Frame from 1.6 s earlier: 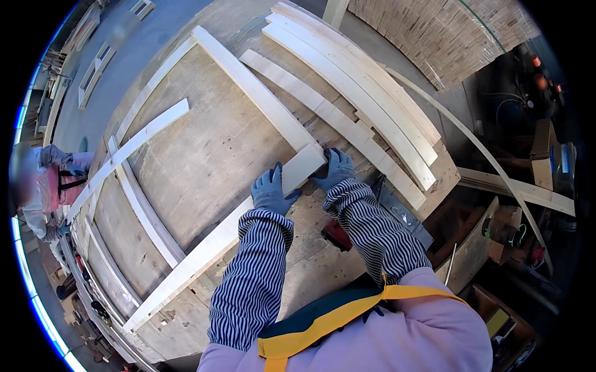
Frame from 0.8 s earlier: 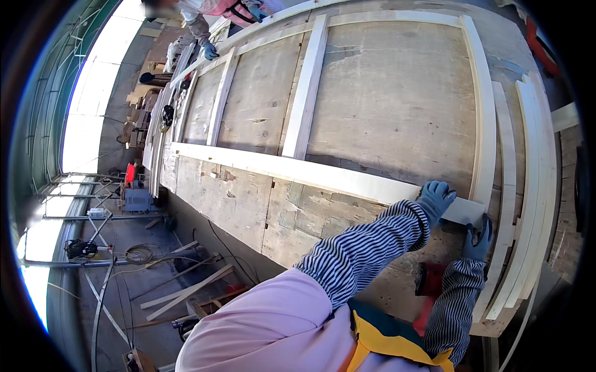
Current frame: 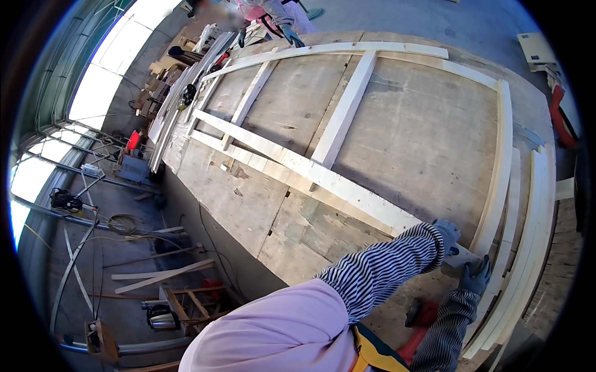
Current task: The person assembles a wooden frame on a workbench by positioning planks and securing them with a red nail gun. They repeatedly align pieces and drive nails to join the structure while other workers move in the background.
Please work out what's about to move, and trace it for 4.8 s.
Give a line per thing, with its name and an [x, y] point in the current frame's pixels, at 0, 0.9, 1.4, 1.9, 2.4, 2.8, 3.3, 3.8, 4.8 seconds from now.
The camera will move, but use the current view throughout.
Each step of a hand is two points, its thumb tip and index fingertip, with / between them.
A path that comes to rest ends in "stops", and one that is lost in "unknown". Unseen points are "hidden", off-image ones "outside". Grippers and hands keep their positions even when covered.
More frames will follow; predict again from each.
long pale wooden plank: [298, 165] [270, 162] [289, 177] [289, 177] [289, 177] [289, 177] [293, 191] [302, 200] [301, 179]
left hand: [453, 255]/[453, 238] [365, 229]/[372, 216] [314, 258]/[313, 250] [296, 342]/[306, 329] unknown
right hand: [469, 267]/[488, 256] [444, 288]/[465, 277] [402, 304]/[423, 296] [393, 344]/[417, 336] [391, 343]/[413, 338] [380, 348]/[402, 347] [454, 284]/[471, 285] [455, 261]/[472, 266] [465, 285]/[474, 283]

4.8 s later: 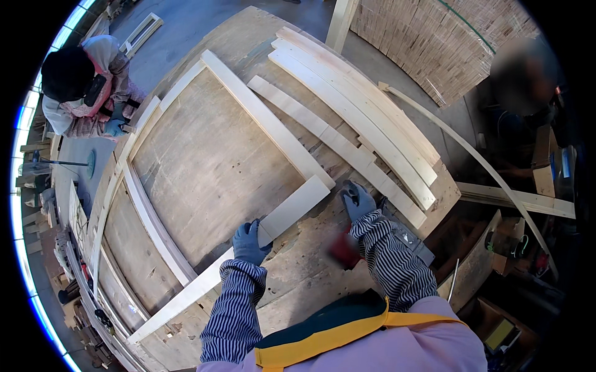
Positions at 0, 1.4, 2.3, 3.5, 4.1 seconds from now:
long pale wooden plank: [197, 288] [205, 283] [226, 262] [208, 278] [210, 278]
small wooden block: hidden [345, 175] [356, 187] [328, 182] [323, 183]
left hand: [269, 243]/[256, 220] [302, 233]/[283, 212] [322, 208]/[306, 186] [319, 205]/[296, 179] [322, 202]/[302, 181]
right hand: [342, 195]/[348, 182] [349, 187]/[344, 159] [354, 200]/[357, 172] [337, 193]/[322, 167] [333, 194]/[316, 167]

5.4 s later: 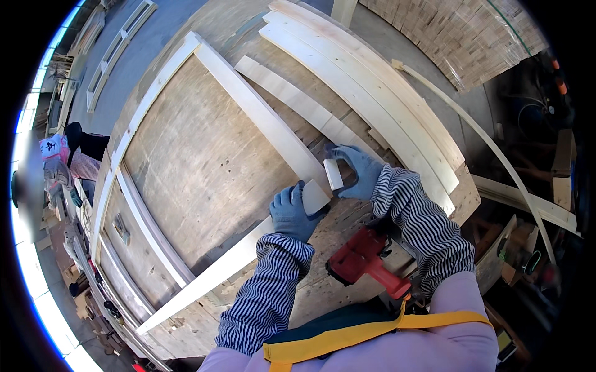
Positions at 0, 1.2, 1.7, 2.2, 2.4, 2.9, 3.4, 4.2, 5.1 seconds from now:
long pale wooden plank: [205, 282] [219, 274] [231, 267] [220, 277] [210, 279] [208, 278] [208, 277] [237, 266] [203, 285]
small wooden block: [332, 174] [326, 184] hidden hidden hidden hidden hidden hidden hidden
left hand: [326, 210]/[299, 182] [323, 205]/[300, 178] [321, 206]/[315, 181] [323, 206]/[316, 181] [324, 206]/[305, 176] [325, 205]/[302, 176] [326, 206]/[304, 174] [319, 203]/[304, 170] [330, 203]/[312, 172]
right hand: [333, 190]/[327, 152] [334, 200]/[313, 171] [351, 183]/[349, 151] [328, 192]/[331, 179] [326, 194]/[332, 180] [328, 194]/[334, 182] [327, 195]/[334, 182] [365, 229]/[372, 211] [372, 278]/[388, 253]

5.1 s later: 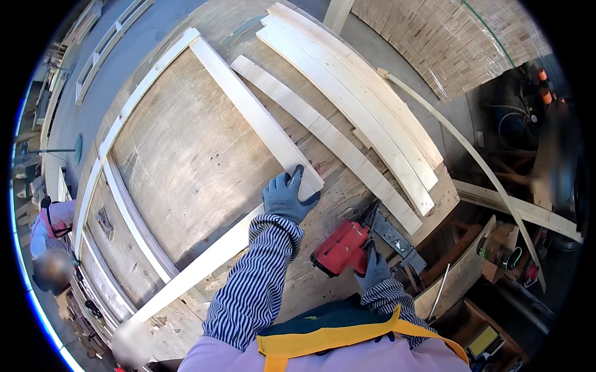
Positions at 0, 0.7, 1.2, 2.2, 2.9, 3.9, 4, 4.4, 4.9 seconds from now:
long pale wooden plank: [191, 276] [187, 276] [185, 277] [186, 278] [187, 275] [181, 279] [181, 279] [181, 282] [179, 286]
red nail gun: [349, 247] [377, 193] [370, 197] [379, 201] [374, 194] [352, 203] [352, 202] [354, 208] [382, 208]
left hand: [316, 197]/[300, 167] [321, 198]/[304, 168] [323, 195]/[304, 164] [321, 192]/[302, 163] [311, 202]/[288, 179] [314, 201]/[292, 179] [314, 201]/[293, 179] [314, 201]/[292, 179] [315, 199]/[290, 174]
right hand: [356, 273]/[371, 248] [373, 238]/[370, 211] [368, 236]/[366, 213] [380, 239]/[379, 217] [372, 233]/[369, 210] [355, 234]/[346, 210] [355, 234]/[346, 211] [358, 239]/[351, 219] [381, 247]/[376, 239]

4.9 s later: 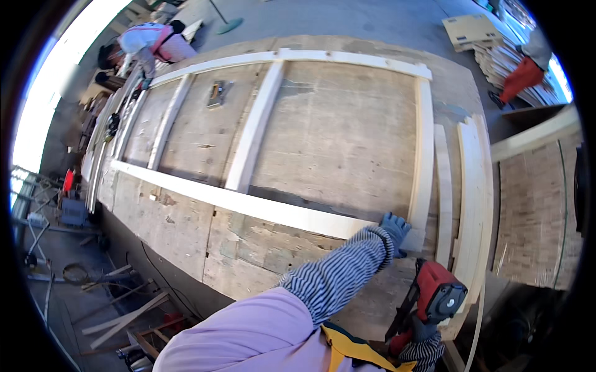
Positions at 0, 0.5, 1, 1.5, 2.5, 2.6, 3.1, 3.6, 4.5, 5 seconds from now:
long pale wooden plank: [237, 202] [253, 168] [253, 168] [253, 168] [114, 163] [113, 164] [113, 164] [111, 164] [111, 165] [145, 171]
red nail gun: [434, 296] [304, 320] [165, 258] [147, 208] [102, 191] stops
left hand: [404, 254]/[406, 225] [218, 275]/[206, 254] [135, 242]/[124, 230] [126, 237]/[122, 233] [124, 169]/[121, 164] [124, 169]/[120, 164] [123, 170]/[120, 164] [123, 169]/[120, 164] [120, 170]/[119, 164] [127, 165]/[130, 166]
right hand: [404, 320]/[404, 313] [304, 337]/[320, 323] [191, 271]/[199, 256] [164, 231]/[171, 221] [124, 170]/[127, 156] [125, 170]/[127, 156] [126, 172]/[129, 157] [126, 171]/[130, 157] [126, 171]/[129, 158] [129, 185]/[130, 172]

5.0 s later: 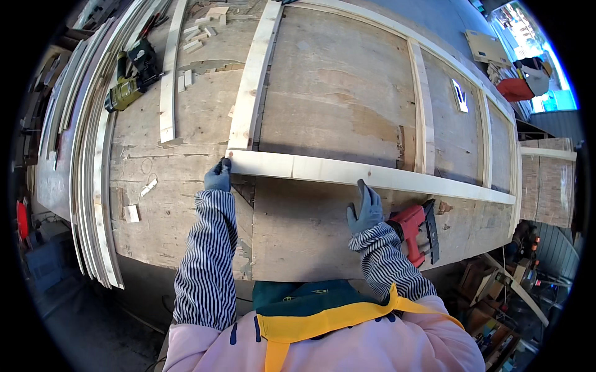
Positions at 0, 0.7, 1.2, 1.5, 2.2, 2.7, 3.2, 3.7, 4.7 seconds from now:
long pale wooden plank: [414, 181] [412, 185] [388, 181] [380, 177] [383, 180] [383, 180] [417, 172] [417, 172] [419, 187]
red nail gun: [412, 228] [403, 237] [292, 203] [258, 182] [279, 194] [265, 193] [334, 282] [433, 288] [469, 219]
left hand: [227, 160]/[225, 160] [230, 156]/[227, 160] [245, 160]/[247, 161] [247, 162]/[250, 163] [247, 162]/[251, 163] [246, 164]/[249, 161] [222, 158]/[208, 152] [341, 248]/[338, 223] [409, 198]/[404, 170]
right hand: [348, 211]/[362, 186] [393, 251]/[409, 238] [292, 233]/[298, 221] [263, 209]/[266, 203] [274, 219]/[283, 209] [262, 217]/[271, 204] [319, 295]/[322, 280] [422, 299]/[428, 290] [424, 164]/[431, 153]

